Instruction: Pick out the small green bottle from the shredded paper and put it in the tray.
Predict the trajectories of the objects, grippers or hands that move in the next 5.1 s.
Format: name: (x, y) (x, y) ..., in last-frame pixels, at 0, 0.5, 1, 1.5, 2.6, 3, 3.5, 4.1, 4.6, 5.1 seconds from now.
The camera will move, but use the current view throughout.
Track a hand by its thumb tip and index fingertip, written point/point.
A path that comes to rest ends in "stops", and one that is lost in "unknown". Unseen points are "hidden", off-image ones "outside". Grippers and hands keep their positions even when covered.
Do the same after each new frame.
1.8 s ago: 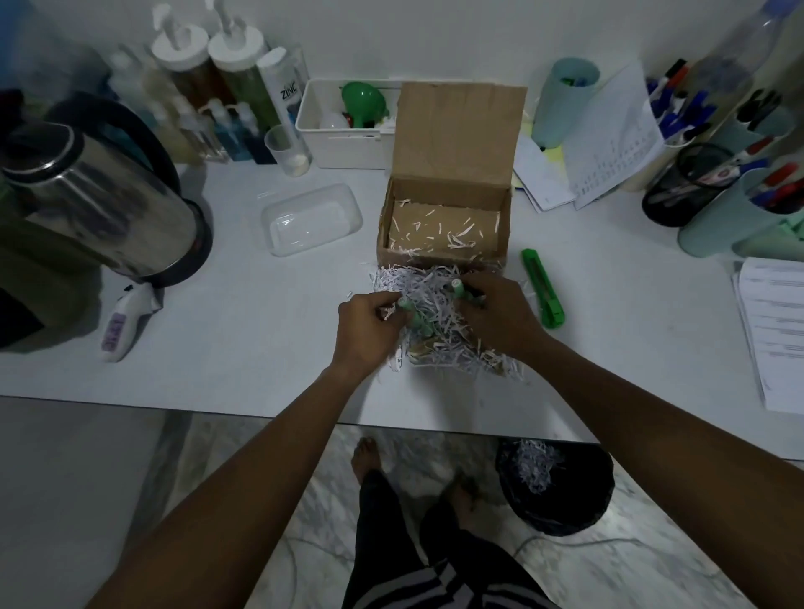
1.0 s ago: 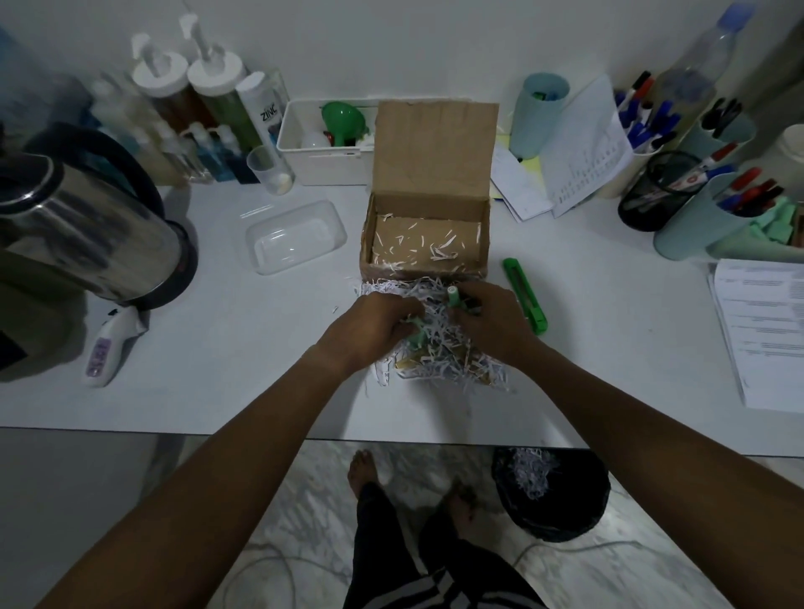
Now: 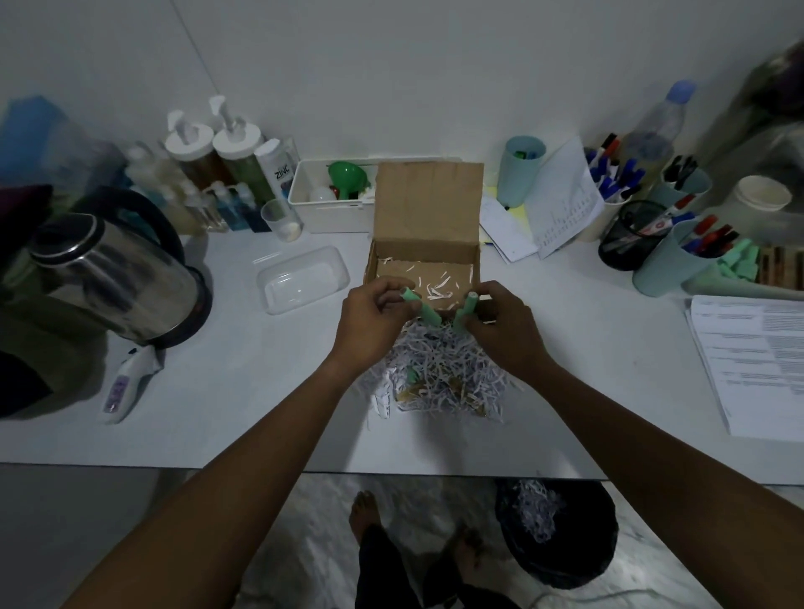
small green bottle: (423, 309) (347, 298) (265, 271) (282, 268) stops
small green bottle: (466, 309) (395, 286) (302, 263) (312, 268) (295, 263) stops
small green bottle: hidden hidden hidden hidden hidden hidden (412, 376) (405, 361) (408, 354) (409, 345)
left hand: (417, 307)/(415, 291) (348, 290)/(340, 284) (261, 265)/(258, 261) (279, 262)/(277, 257) (302, 280)/(300, 264) (416, 344)/(418, 339) (421, 386)/(416, 366) (409, 378)/(406, 366) (405, 338)/(403, 326) (392, 341)/(404, 328)
right hand: (461, 312)/(466, 300) (397, 288)/(394, 277) (299, 262)/(297, 252) (309, 263)/(307, 257) (326, 268)/(328, 249) (456, 328)/(455, 320) (463, 384)/(458, 379) (451, 343)/(448, 348) (447, 355)/(448, 334) (450, 334)/(443, 319)

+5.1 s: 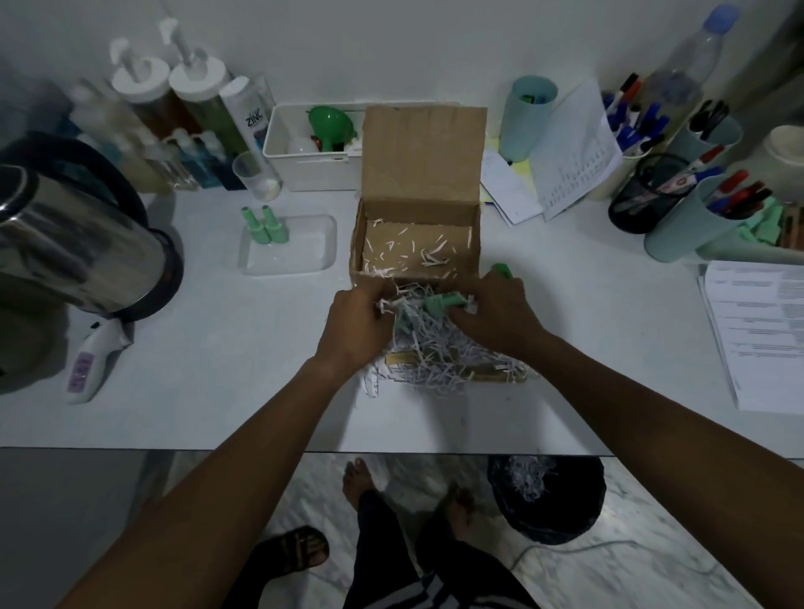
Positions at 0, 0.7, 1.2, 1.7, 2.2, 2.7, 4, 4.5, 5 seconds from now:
small green bottle: (402, 318) (404, 324) (410, 304) (399, 336) (417, 291) (422, 305) (274, 233) (299, 231) (293, 225)
small green bottle: (445, 303) (439, 305) (439, 284) (436, 303) (459, 276) (447, 319) (313, 224) stops
left hand: (384, 314)/(396, 300) (389, 324)/(390, 308) (397, 299)/(399, 289) (399, 318)/(398, 296) (409, 277)/(405, 267) (413, 308)/(414, 299) (264, 222)/(261, 211) (285, 216)/(286, 207) (284, 216)/(289, 199)
right hand: (447, 306)/(440, 288) (439, 308)/(443, 293) (436, 282)/(438, 277) (431, 308)/(430, 298) (458, 259)/(449, 248) (430, 312)/(427, 292) (301, 218)/(307, 204) (300, 226)/(302, 217) (306, 218)/(307, 199)

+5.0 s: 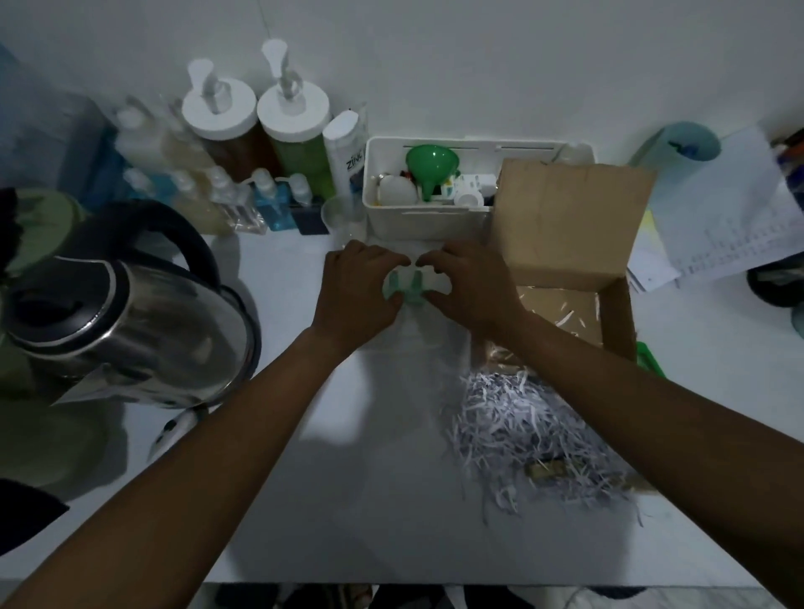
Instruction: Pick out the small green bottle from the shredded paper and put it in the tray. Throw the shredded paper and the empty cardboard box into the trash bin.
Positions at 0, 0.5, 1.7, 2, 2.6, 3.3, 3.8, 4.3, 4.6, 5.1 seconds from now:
slim brown stick-shaped box: hidden hidden (586, 411) (439, 351) (389, 308) (372, 331) (391, 342) stops
slim brown stick-shaped box: (645, 483) (645, 483) (636, 368) (491, 314) (404, 295) (378, 318) (405, 320) stops
pile of white shredded paper: (534, 436) (534, 436) (534, 436) (534, 436) (534, 436) (534, 436) (534, 436) (532, 416) (528, 410) (546, 427)
left hand: (404, 291)/(405, 268) (572, 446)/(572, 435) (576, 396)/(565, 380) (421, 337)/(405, 330) (392, 320)/(385, 317) (345, 324)/(351, 329) (398, 328)/(402, 318) (551, 456)/(483, 373) (579, 484)/(515, 399) (590, 526)/(542, 402)
right hand: (426, 292)/(423, 266) (646, 407)/(648, 394) (657, 386)/(656, 347) (509, 322)/(504, 305) (393, 293)/(393, 287) (382, 311)/(381, 314) (441, 320)/(434, 312) (624, 419)/(666, 376) (575, 486)/(612, 417) (587, 467)/(634, 401)

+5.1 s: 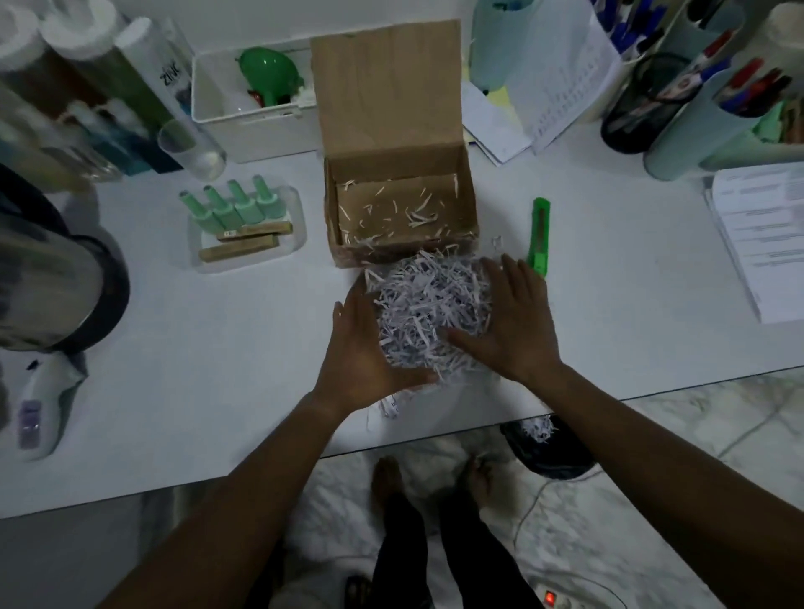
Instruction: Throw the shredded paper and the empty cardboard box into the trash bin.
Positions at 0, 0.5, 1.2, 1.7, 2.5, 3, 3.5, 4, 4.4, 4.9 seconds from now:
pile of white shredded paper: (430, 313) (424, 310) (427, 328) (503, 316) (614, 433) (552, 410) (545, 431) stops
small bunch of paper scraps: hidden (399, 388) (399, 388) (399, 388) (399, 388) (399, 388) (399, 388) (399, 388) (399, 388) (419, 336)
left hand: (440, 371)/(383, 269) (435, 370)/(394, 281) (409, 343)/(413, 300) (485, 326)/(487, 309) (615, 441)/(615, 427) (548, 424)/(551, 395) (645, 467)/(649, 446) (508, 404)/(499, 357) (413, 366)/(384, 267) (401, 338)/(404, 312)
right hand: (443, 326)/(489, 261) (429, 326)/(459, 267) (424, 349)/(424, 301) (510, 352)/(518, 306) (617, 455)/(630, 428) (546, 427)/(566, 407) (665, 468)/(681, 436) (556, 388)/(558, 343) (421, 307)/(428, 261) (438, 341)/(423, 322)

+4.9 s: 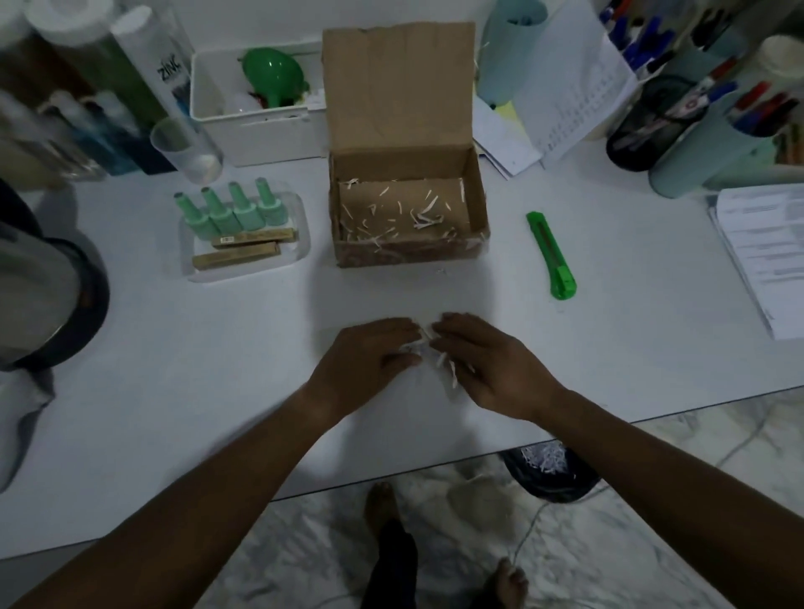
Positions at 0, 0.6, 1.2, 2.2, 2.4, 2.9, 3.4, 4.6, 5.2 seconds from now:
small bunch of paper scraps: (433, 352) (426, 358) (427, 356) (485, 386) (511, 389) (462, 396) (459, 408) (473, 404) (537, 383)
left hand: (415, 354)/(418, 326) (437, 358)/(427, 302) (410, 354)/(411, 298) (441, 410)/(451, 386) (445, 401)/(447, 372) (452, 406)/(448, 368) (422, 417)/(445, 405) (452, 434)/(463, 404) (471, 394)/(471, 392)
right hand: (455, 357)/(438, 336) (438, 301)/(441, 264) (438, 380)/(445, 311) (527, 383)/(517, 375) (570, 397)/(573, 362) (484, 408)/(482, 362) (509, 409)/(494, 391) (494, 399)/(482, 384) (559, 392)/(557, 386)

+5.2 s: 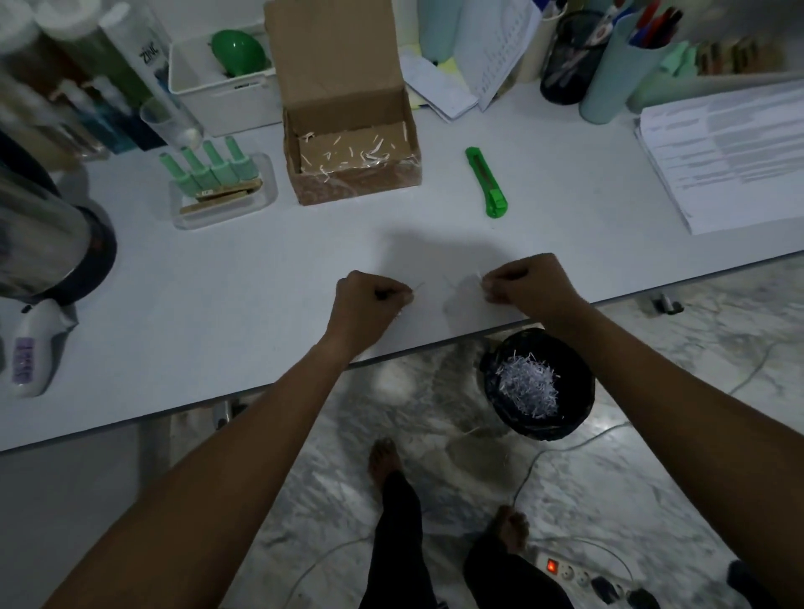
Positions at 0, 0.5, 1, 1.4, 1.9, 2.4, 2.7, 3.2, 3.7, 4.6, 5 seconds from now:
small bunch of paper scraps: (467, 283) (582, 339) hidden hidden hidden hidden hidden hidden hidden hidden hidden
left hand: (407, 292)/(409, 293) (566, 347)/(567, 349) (540, 386)/(537, 377) (552, 387)/(550, 371) (566, 316)/(572, 301) (448, 347)/(436, 304) (420, 353)/(442, 324) (438, 350)/(446, 341) (441, 244)/(446, 237) (420, 360)/(421, 335) (421, 349)/(423, 321)
right hand: (486, 288)/(486, 285) (595, 347)/(596, 350) (559, 404)/(558, 393) (576, 396)/(574, 385) (612, 293)/(611, 276) (475, 327)/(465, 287) (493, 341)/(464, 313) (511, 342)/(489, 331) (504, 224)/(496, 218) (475, 340)/(471, 322) (490, 348)/(473, 340)

